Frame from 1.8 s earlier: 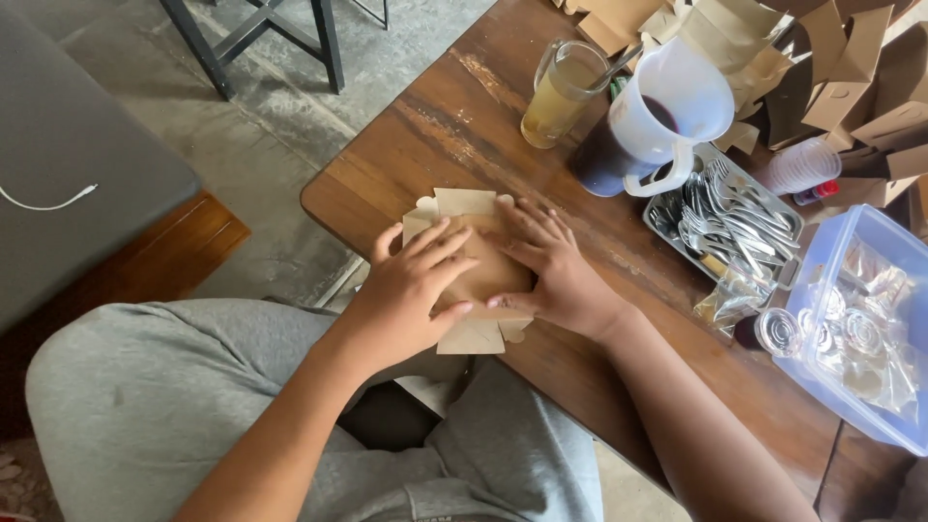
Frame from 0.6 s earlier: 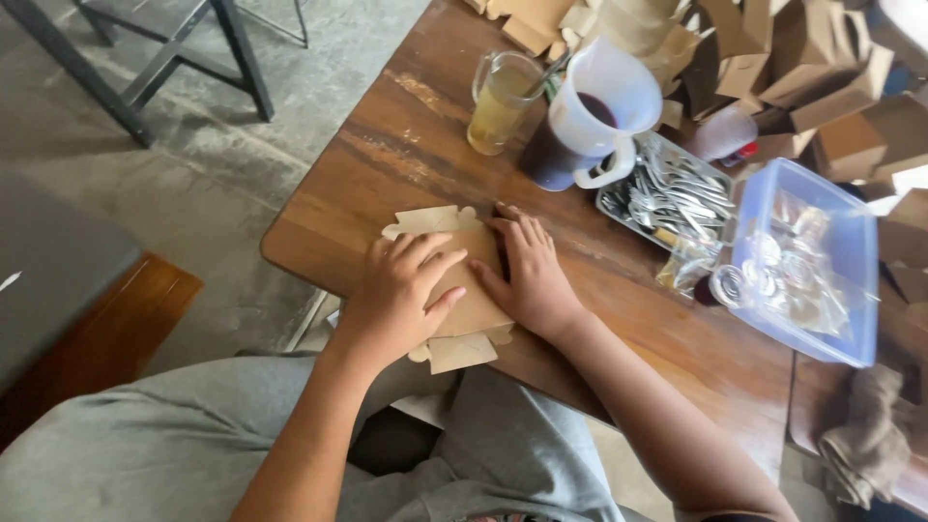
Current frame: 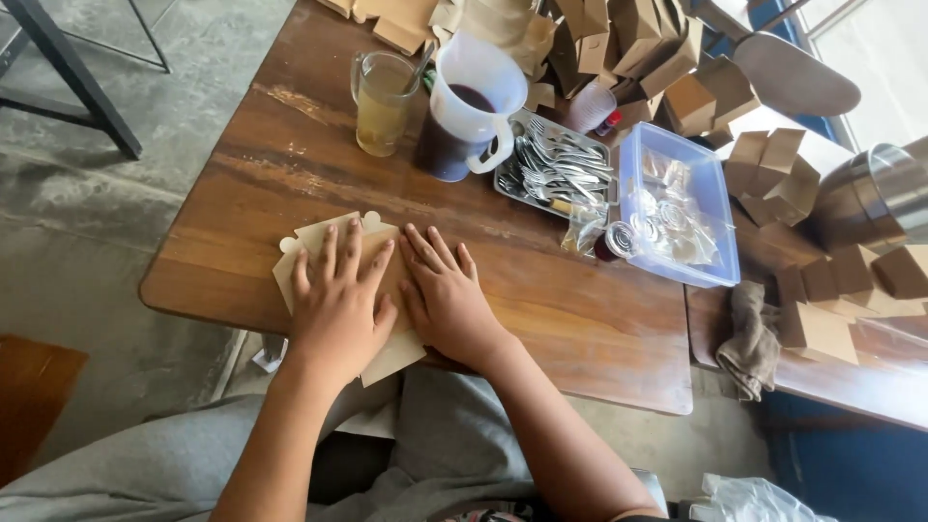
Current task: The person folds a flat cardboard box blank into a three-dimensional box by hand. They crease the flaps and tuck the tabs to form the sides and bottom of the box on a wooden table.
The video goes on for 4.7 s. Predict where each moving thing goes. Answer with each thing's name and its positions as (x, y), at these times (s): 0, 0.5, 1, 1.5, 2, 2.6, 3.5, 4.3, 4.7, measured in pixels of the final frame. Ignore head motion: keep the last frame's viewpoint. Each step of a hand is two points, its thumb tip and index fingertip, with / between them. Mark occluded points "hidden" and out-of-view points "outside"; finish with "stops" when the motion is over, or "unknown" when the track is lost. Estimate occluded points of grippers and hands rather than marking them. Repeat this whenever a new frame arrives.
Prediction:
left hand: (387, 297)/(388, 246) (410, 300)/(392, 244) (412, 301)/(391, 245) (411, 302)/(390, 245) (411, 304)/(391, 245) (405, 301)/(388, 238) (409, 291)/(388, 230) (401, 301)/(382, 239) (405, 304)/(381, 242)
right hand: (405, 286)/(400, 239) (422, 335)/(422, 279) (431, 374)/(439, 315) (432, 335)/(425, 289) (416, 290)/(405, 252) (411, 275)/(398, 235) (428, 339)/(425, 287) (434, 342)/(424, 305) (415, 295)/(403, 269)

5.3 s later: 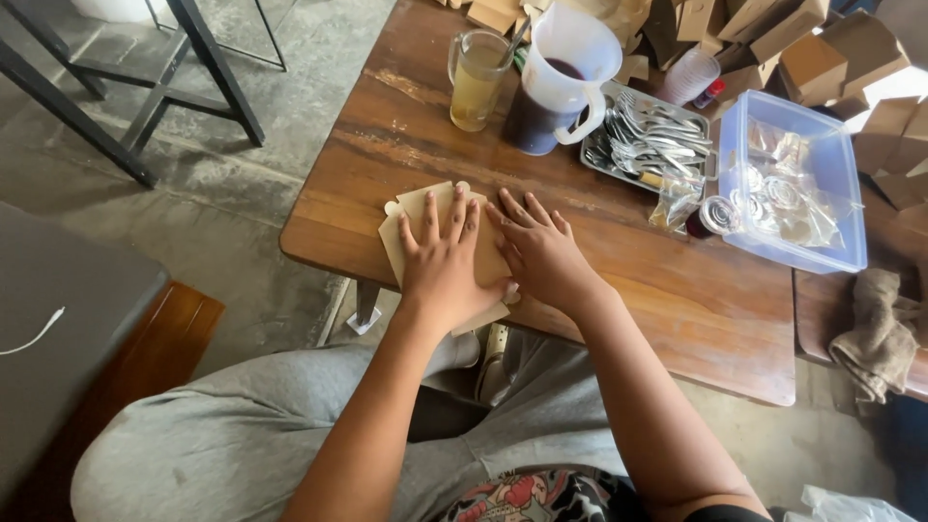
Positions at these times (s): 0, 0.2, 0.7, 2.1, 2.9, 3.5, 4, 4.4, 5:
left hand: (515, 291)/(473, 206) (513, 289)/(473, 203) (500, 266)/(473, 208) (500, 265)/(475, 204) (499, 263)/(472, 202) (497, 267)/(473, 206) stops
right hand: (500, 243)/(484, 211) (514, 263)/(496, 237) (524, 303)/(512, 277) (499, 239)/(485, 205) (560, 330)/(526, 298) (551, 285)/(511, 260) (510, 236)/(495, 231) (505, 240)/(479, 201) (488, 283)/(499, 227)

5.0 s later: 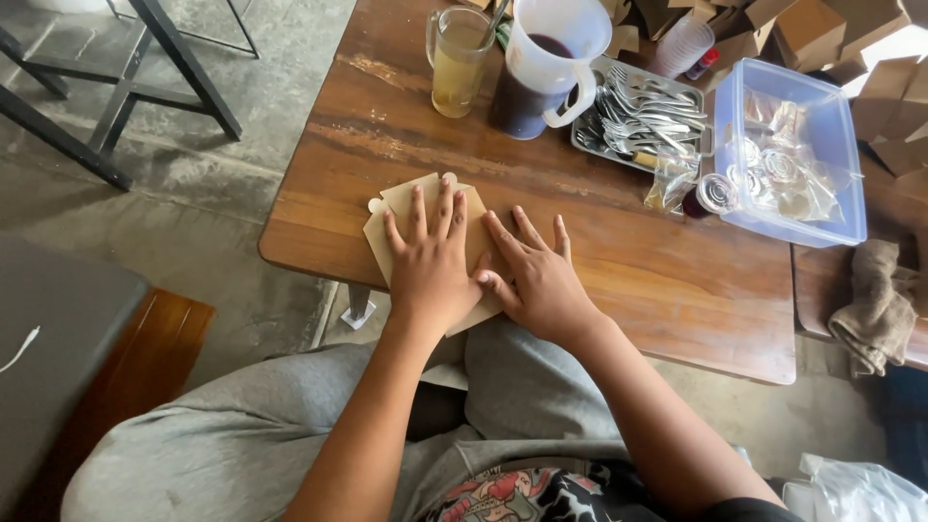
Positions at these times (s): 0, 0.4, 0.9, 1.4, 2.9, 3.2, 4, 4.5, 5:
left hand: (484, 261)/(460, 196) (483, 259)/(460, 196) (485, 260)/(460, 198) (491, 262)/(460, 198) (485, 260)/(461, 199) (484, 261)/(462, 200) (482, 264)/(460, 199) (484, 259)/(460, 198) (454, 228)/(443, 180)
right hand: (480, 277)/(489, 217) (494, 316)/(508, 248) (487, 321)/(507, 248) (482, 261)/(487, 208) (496, 336)/(522, 255) (492, 326)/(521, 246) (461, 237)/(482, 176) (477, 278)/(494, 221) (495, 328)/(516, 258)

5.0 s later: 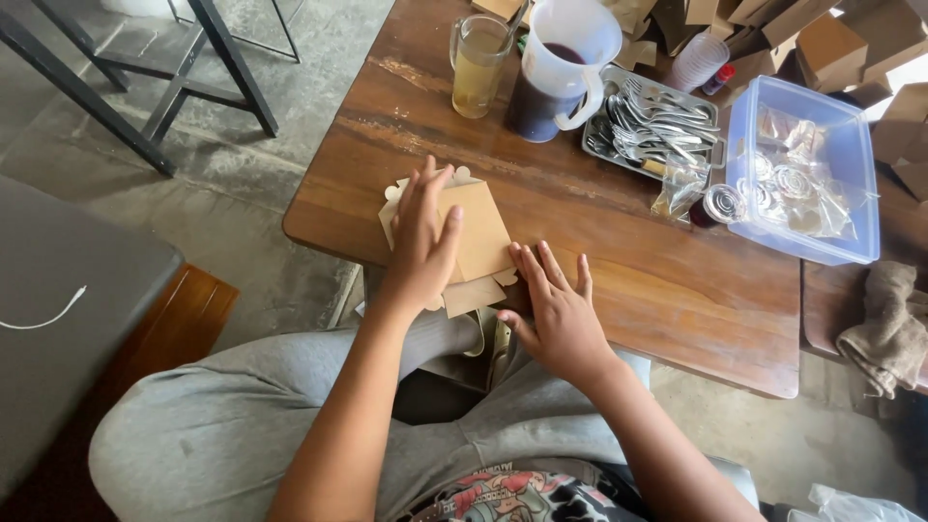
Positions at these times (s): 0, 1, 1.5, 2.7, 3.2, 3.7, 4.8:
brown cardboard box blank: (457, 242) (487, 231) (486, 234) (489, 231) (491, 237) (475, 258) (464, 252)
left hand: (458, 212)/(451, 169) (489, 245)/(493, 205) (486, 256)/(488, 218) (497, 258)/(452, 199) (461, 242)/(425, 190) (482, 259)/(474, 225) (494, 264)/(496, 219)
right hand: (493, 313)/(517, 249) (504, 301)/(528, 247) (520, 282)/(521, 255) (513, 264)/(528, 253) (523, 247)/(541, 235) (495, 229)/(491, 211) (499, 290)/(508, 247)

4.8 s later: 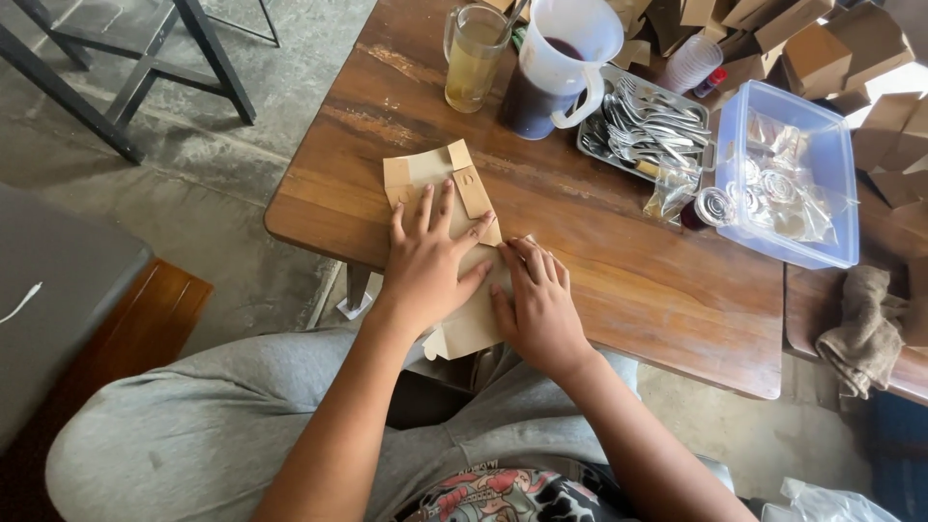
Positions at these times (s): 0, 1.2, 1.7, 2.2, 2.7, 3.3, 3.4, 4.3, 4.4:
right hand: (492, 293)/(501, 249) (493, 266)/(492, 226) (500, 284)/(497, 242) (508, 292)/(499, 257) (508, 285)/(500, 250) (497, 266)/(493, 231) (499, 264)/(492, 228) (516, 291)/(501, 251) (518, 295)/(500, 254)

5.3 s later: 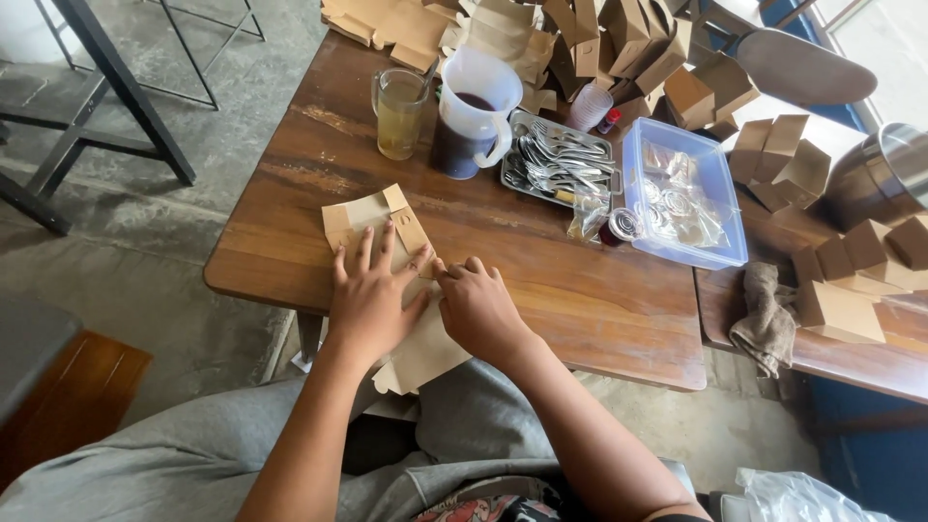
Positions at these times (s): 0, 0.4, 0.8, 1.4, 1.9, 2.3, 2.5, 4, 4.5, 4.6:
right hand: (451, 299)/(435, 268) (447, 291)/(435, 255) (454, 303)/(440, 267) (453, 314)/(443, 295) (456, 298)/(441, 277) (450, 286)/(435, 259) (449, 293)/(435, 258) (461, 299)/(438, 269) stops

